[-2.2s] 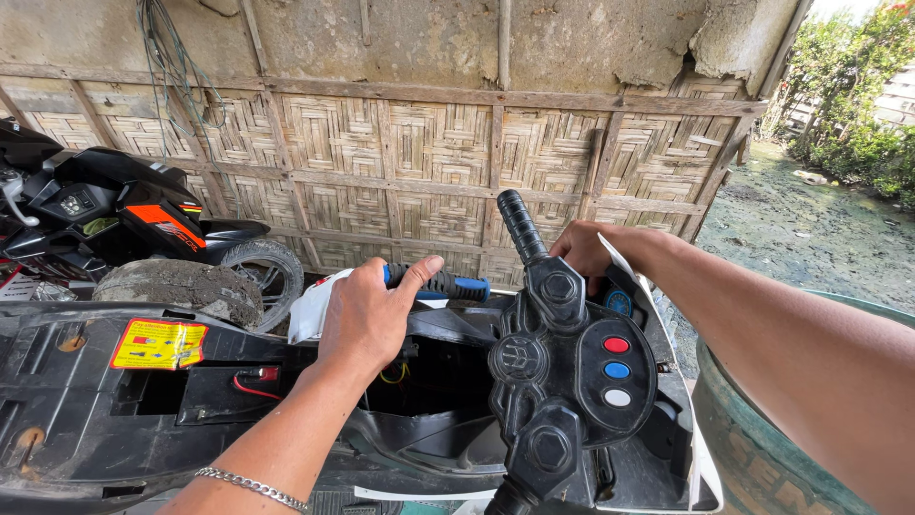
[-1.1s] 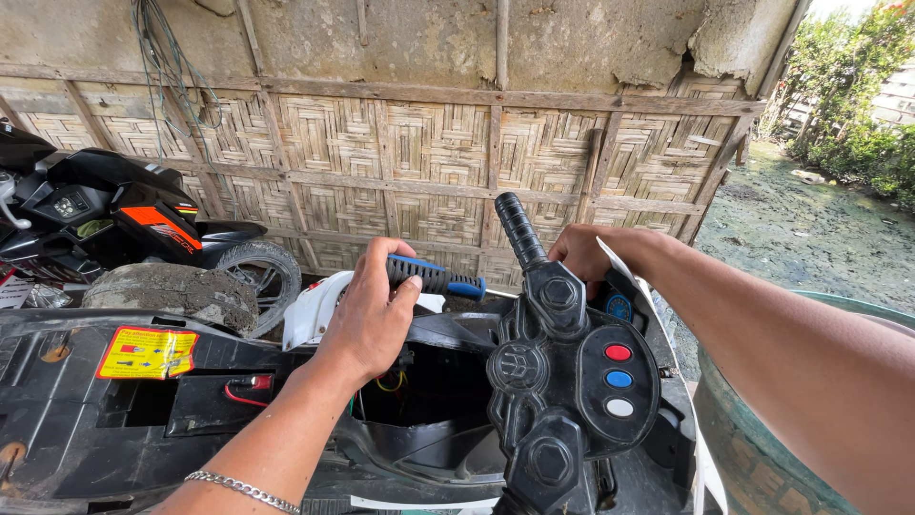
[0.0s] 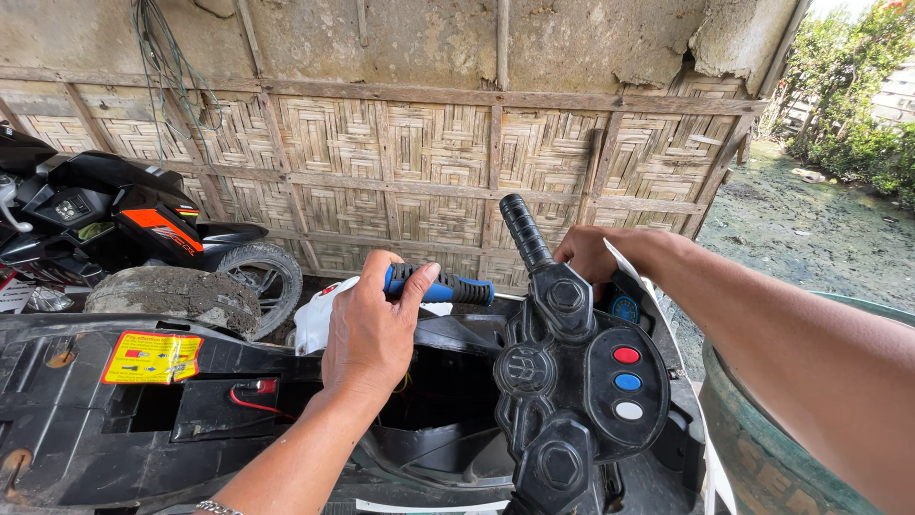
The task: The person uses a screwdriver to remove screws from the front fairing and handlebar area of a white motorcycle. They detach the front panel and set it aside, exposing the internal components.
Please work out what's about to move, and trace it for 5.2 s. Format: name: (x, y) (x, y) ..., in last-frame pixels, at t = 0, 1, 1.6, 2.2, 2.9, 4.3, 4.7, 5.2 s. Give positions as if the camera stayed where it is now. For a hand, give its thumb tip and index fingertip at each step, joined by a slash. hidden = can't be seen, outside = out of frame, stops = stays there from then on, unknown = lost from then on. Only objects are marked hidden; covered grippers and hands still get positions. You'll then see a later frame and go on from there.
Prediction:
left hand: (437, 266)/(403, 278) (434, 263)/(398, 296) (435, 263)/(405, 287) (439, 261)/(409, 284) (436, 257)/(403, 290) (429, 258)/(393, 264) (426, 255)/(391, 293) (426, 265)/(404, 255)
right hand: (555, 290)/(561, 292) (565, 286)/(551, 273) (561, 283)/(555, 283) (563, 286)/(564, 287) stops

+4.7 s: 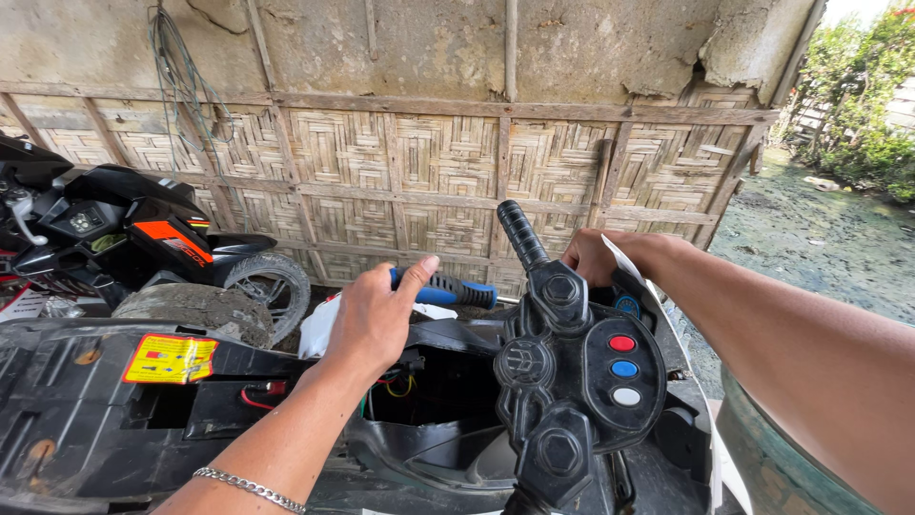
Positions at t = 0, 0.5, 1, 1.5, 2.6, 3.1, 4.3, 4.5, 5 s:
left hand: (430, 265)/(396, 302) (429, 275)/(408, 264) (427, 278)/(410, 260) (423, 268)/(418, 255) (425, 287)/(411, 268) (428, 290)/(398, 267) (475, 312)/(463, 290) (475, 302)/(462, 292) (481, 305)/(456, 293)
right hand: (560, 296)/(573, 295) (557, 296)/(570, 296) (558, 296)/(572, 297) (561, 294)/(571, 295) (562, 295)/(566, 292) (561, 295)/(565, 291) (566, 300)/(552, 293) (565, 301)/(552, 297) (552, 235)/(546, 244)

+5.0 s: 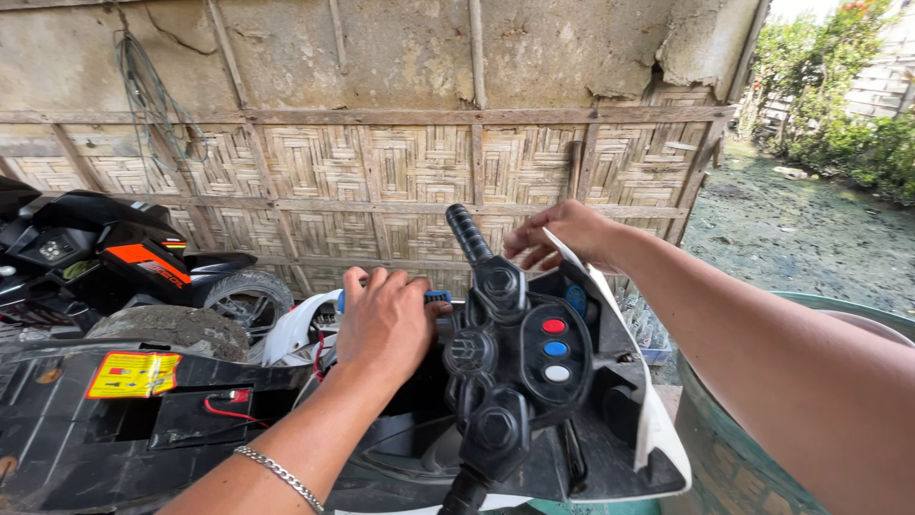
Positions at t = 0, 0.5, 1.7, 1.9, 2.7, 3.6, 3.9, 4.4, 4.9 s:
blue and black screwdriver: (430, 298) (408, 299) (398, 303) stops
left hand: (446, 305)/(423, 296) (438, 310)/(424, 293) (419, 304)/(426, 286) (416, 315)/(421, 306) (427, 315)/(430, 291) (435, 311)/(426, 312) (417, 316)/(423, 304) (434, 307)/(428, 297) (432, 309)/(433, 299)
right hand: (512, 236)/(510, 245) (519, 203)/(504, 270) (537, 312)/(549, 269) (554, 318)/(548, 271) (552, 322)/(550, 278) (537, 259)/(534, 262) (534, 272)/(533, 270) stops

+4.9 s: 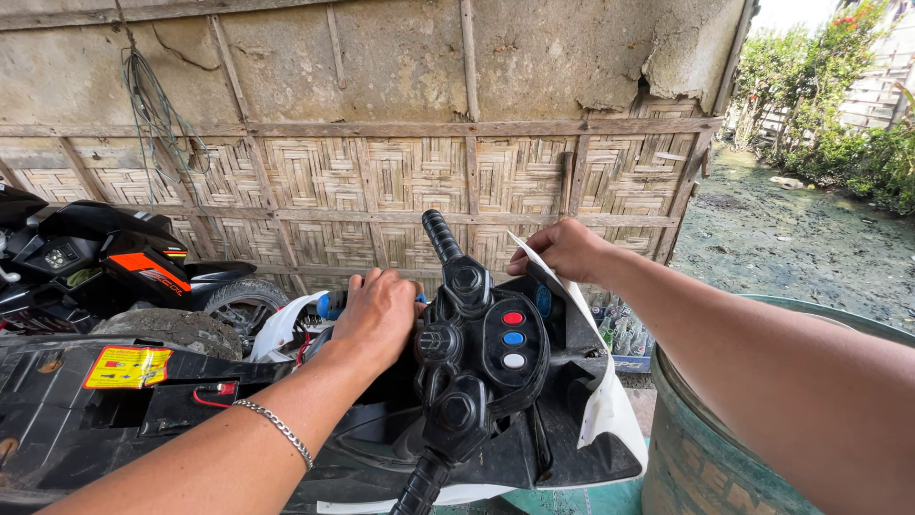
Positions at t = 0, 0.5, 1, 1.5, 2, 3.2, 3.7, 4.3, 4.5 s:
right hand: (511, 273)/(517, 267) (508, 264)/(519, 261) (531, 218)/(515, 264) (527, 246)/(519, 274) (533, 265)/(522, 279) (516, 278)/(512, 275) (531, 281)/(510, 273) (534, 275)/(513, 270) (533, 273)/(513, 273)

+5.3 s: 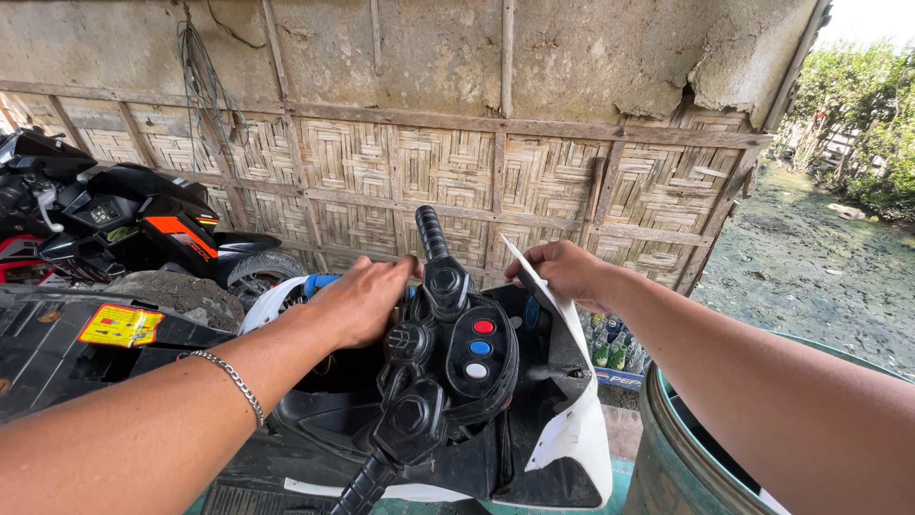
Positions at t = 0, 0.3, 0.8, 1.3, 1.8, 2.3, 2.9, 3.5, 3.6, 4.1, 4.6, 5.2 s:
left hand: (377, 310)/(408, 273) (388, 302)/(411, 286) (391, 296)/(413, 271) (403, 307)/(410, 282) (403, 303)/(400, 286) (395, 304)/(395, 295) (395, 306)/(399, 288) (411, 303)/(396, 295) (397, 319)/(399, 281) (388, 313)/(404, 280) (391, 312)/(406, 282) (407, 312)/(401, 287)
right hand: (521, 279)/(507, 278) (527, 179)/(484, 231) (496, 197)/(473, 257) (476, 228)/(477, 272) (484, 297)/(482, 293) (485, 303)/(484, 299) stops

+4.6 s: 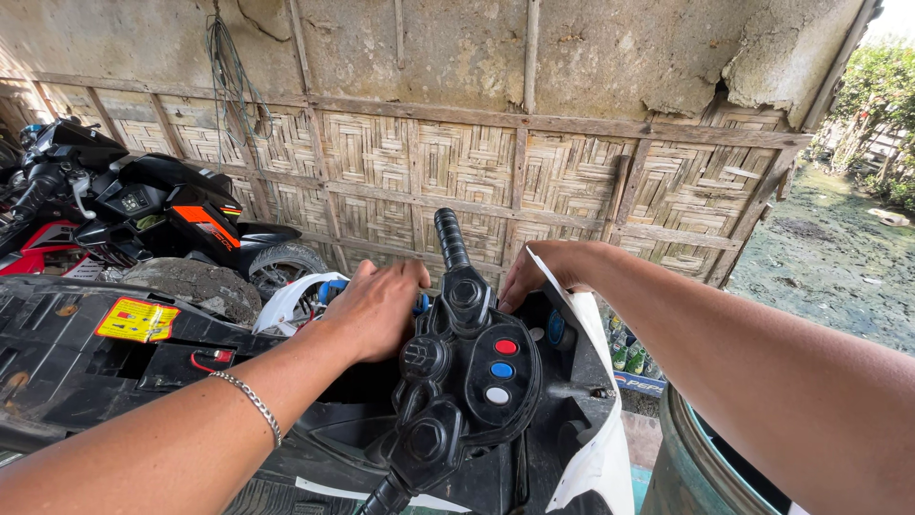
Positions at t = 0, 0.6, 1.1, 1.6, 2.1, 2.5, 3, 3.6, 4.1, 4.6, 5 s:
left hand: (403, 315)/(419, 284) (419, 316)/(414, 290) (418, 303)/(419, 302) (428, 302)/(420, 309) (415, 312)/(417, 303) (413, 316)/(420, 302) (429, 305)/(427, 286) (419, 319)/(440, 293) (433, 312)/(446, 293) (422, 316)/(432, 295) (427, 312)/(435, 295)

